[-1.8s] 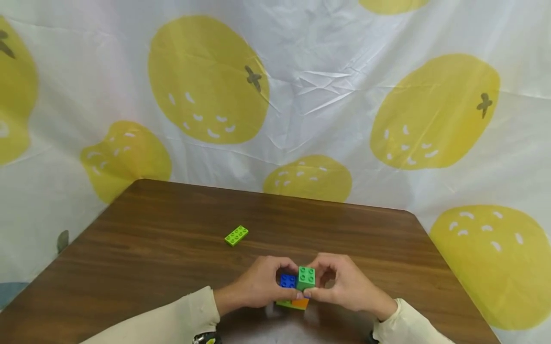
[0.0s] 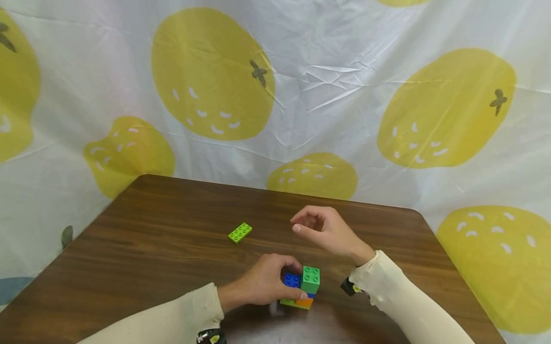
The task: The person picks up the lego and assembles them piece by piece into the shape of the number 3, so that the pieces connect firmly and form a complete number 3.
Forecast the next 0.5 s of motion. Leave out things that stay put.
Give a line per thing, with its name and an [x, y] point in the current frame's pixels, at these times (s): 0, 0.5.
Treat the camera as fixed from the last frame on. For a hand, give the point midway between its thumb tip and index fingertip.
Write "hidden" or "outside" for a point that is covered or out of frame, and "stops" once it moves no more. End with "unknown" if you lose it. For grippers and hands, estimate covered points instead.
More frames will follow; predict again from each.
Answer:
right hand: [295, 222] [275, 212]

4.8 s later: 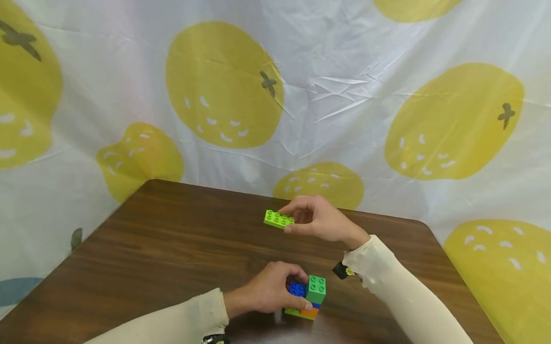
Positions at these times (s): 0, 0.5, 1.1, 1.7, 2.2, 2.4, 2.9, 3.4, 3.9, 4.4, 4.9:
flat lime green lego plate: [279, 220] [287, 228] [298, 238] [308, 255] [310, 267] [311, 269] [310, 278] stops
right hand: [285, 220] [293, 228] [303, 237] [313, 253] [314, 264] [315, 267] [316, 274] [316, 275] stops

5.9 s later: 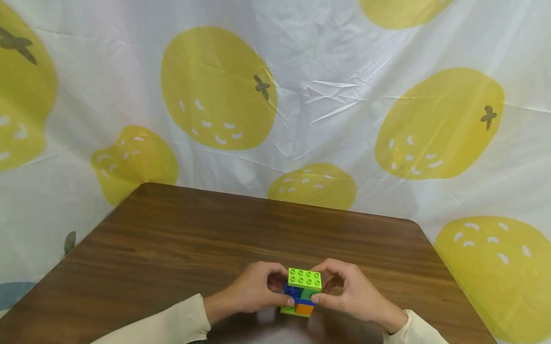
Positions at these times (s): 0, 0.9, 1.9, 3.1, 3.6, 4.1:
flat lime green lego plate: [305, 279] [304, 278] [301, 260] [294, 259] [294, 263] [294, 267]
multicolored lego assembly: [300, 298] [301, 299] [302, 292] [297, 288] stops
left hand: [296, 285] [291, 286] [290, 278] [286, 274] stops
right hand: [311, 281] [314, 284] [315, 267] [308, 270] [307, 272] [305, 274]

